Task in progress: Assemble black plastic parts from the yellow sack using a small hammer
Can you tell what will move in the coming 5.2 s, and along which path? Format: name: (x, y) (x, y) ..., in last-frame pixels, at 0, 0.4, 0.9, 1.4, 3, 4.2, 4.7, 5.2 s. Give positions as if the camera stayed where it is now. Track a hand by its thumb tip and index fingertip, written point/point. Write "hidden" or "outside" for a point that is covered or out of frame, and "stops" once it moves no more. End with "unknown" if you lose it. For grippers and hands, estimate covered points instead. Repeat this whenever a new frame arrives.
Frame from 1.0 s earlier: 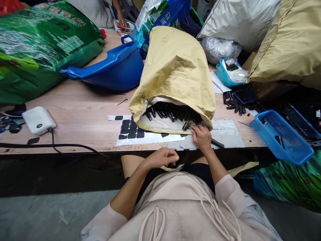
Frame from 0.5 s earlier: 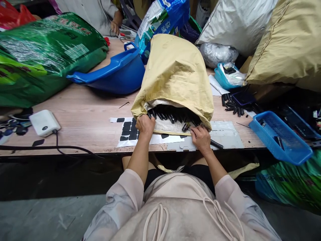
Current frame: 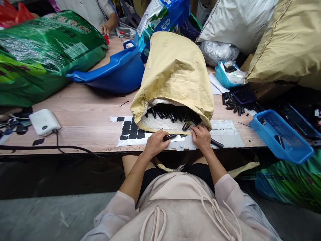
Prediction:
small hammer with black handle: (201, 135) (201, 136) (191, 143) (193, 142) (198, 137) (198, 136) (198, 136) (193, 142)
black plastic tube part: hidden hidden hidden hidden hidden (169, 128) (172, 134) (173, 136)
left hand: (168, 140)/(169, 137) (173, 138)/(171, 135) (173, 138)/(173, 134) (172, 138)/(173, 135) (185, 154)/(184, 150) (169, 130)/(167, 129) (173, 136)/(172, 133) (174, 138)/(174, 135)
right hand: (192, 129)/(190, 127) (193, 129)/(191, 126) (182, 137)/(176, 132) (185, 137)/(179, 132) (189, 131)/(188, 129) (190, 131)/(188, 129) (190, 131)/(188, 128) (185, 136)/(181, 131)

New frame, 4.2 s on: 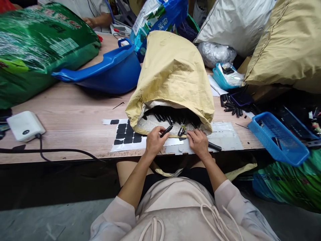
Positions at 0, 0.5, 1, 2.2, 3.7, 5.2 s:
small hammer with black handle: (197, 139) (197, 139) (193, 146) (199, 138) stops
black plastic tube part: (167, 131) (170, 137) (171, 139) (172, 140) hidden hidden
left hand: (167, 133)/(165, 132) (171, 140)/(170, 136) (173, 142)/(172, 138) (171, 142)/(171, 140) (178, 168)/(177, 168) (171, 138)/(170, 135)
right hand: (188, 134)/(186, 132) (189, 134)/(186, 131) (184, 140)/(180, 134) (190, 133)/(187, 130) stops

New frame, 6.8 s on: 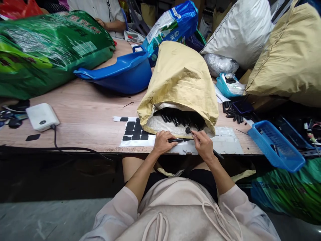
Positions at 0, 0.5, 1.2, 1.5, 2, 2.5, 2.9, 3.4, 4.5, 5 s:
small hammer with black handle: (203, 143) (201, 140) (200, 140) (201, 141) (201, 141) (200, 141) (202, 141) (195, 146) (201, 140) (200, 141)
black plastic tube part: hidden hidden hidden hidden (159, 117) (172, 134) (174, 140) (175, 139) (176, 140) (185, 162)
left hand: (177, 142)/(176, 140) (176, 139)/(176, 140) (184, 156)/(181, 154) unknown
right hand: (194, 135)/(191, 131) (193, 135)/(191, 132) (192, 135)/(190, 132) (192, 135)/(191, 133) (192, 135)/(190, 133) (192, 135)/(190, 133) (194, 134)/(191, 132) (186, 138)/(181, 132) (192, 133)/(190, 132) (191, 135)/(189, 132)

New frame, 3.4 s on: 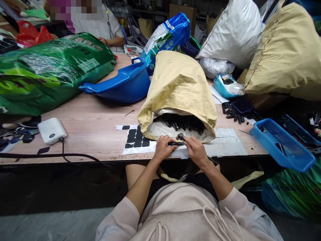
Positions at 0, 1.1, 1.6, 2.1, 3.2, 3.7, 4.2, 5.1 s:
small hammer with black handle: (196, 149) (202, 143) (201, 144) (201, 144) (201, 144) (202, 144) (196, 152) (201, 149)
black plastic tube part: (176, 144) (177, 144) (187, 166) hidden hidden hidden hidden hidden
black plastic tube part: hidden hidden hidden hidden (170, 133) (176, 145) stops
left hand: (176, 146)/(176, 143) (175, 147)/(176, 144) (183, 166)/(185, 165) (184, 166)/(182, 164) (169, 137)/(167, 136) (176, 148)/(175, 146) stops
right hand: (186, 142)/(181, 136) (192, 137)/(190, 135) (192, 138)/(190, 136) (191, 139)/(190, 136) (191, 138)/(190, 136) (192, 137)/(190, 136) (185, 144)/(181, 139) (191, 142)/(187, 136)

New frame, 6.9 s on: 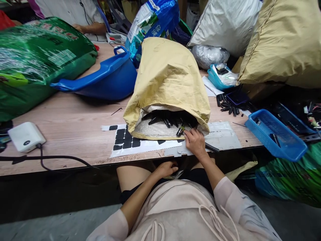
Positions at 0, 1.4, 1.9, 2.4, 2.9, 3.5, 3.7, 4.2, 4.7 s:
small hammer with black handle: (196, 140) (196, 140) (186, 150) (189, 150) (197, 140) stops
left hand: (180, 169)/(180, 168) (169, 144)/(168, 141) (169, 143)/(168, 140) (169, 143)/(170, 140) (168, 143)/(168, 141) (168, 142)/(167, 141) (168, 149)/(168, 147) unknown
right hand: (186, 135)/(184, 132) (187, 133)/(184, 128) (175, 144)/(170, 138) (179, 143)/(174, 138) (188, 135)/(185, 132) stops

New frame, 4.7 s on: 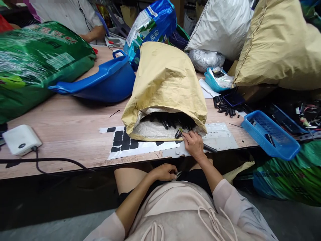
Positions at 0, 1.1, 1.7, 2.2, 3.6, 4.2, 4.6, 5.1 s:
small hammer with black handle: (194, 141) (194, 141) (192, 145) (185, 152) (195, 141) stops
black plastic tube part: hidden (168, 144) (168, 143) (163, 143) (169, 142) (170, 167) hidden hidden
left hand: (177, 180)/(178, 177) (166, 146)/(166, 144) (167, 146)/(167, 142) (167, 145)/(167, 143) (166, 144)/(166, 143) (174, 169)/(174, 168) unknown
right hand: (184, 136)/(182, 133) (184, 136)/(182, 133) (182, 138)/(178, 133) (173, 145)/(168, 140) (185, 136)/(182, 133) stops

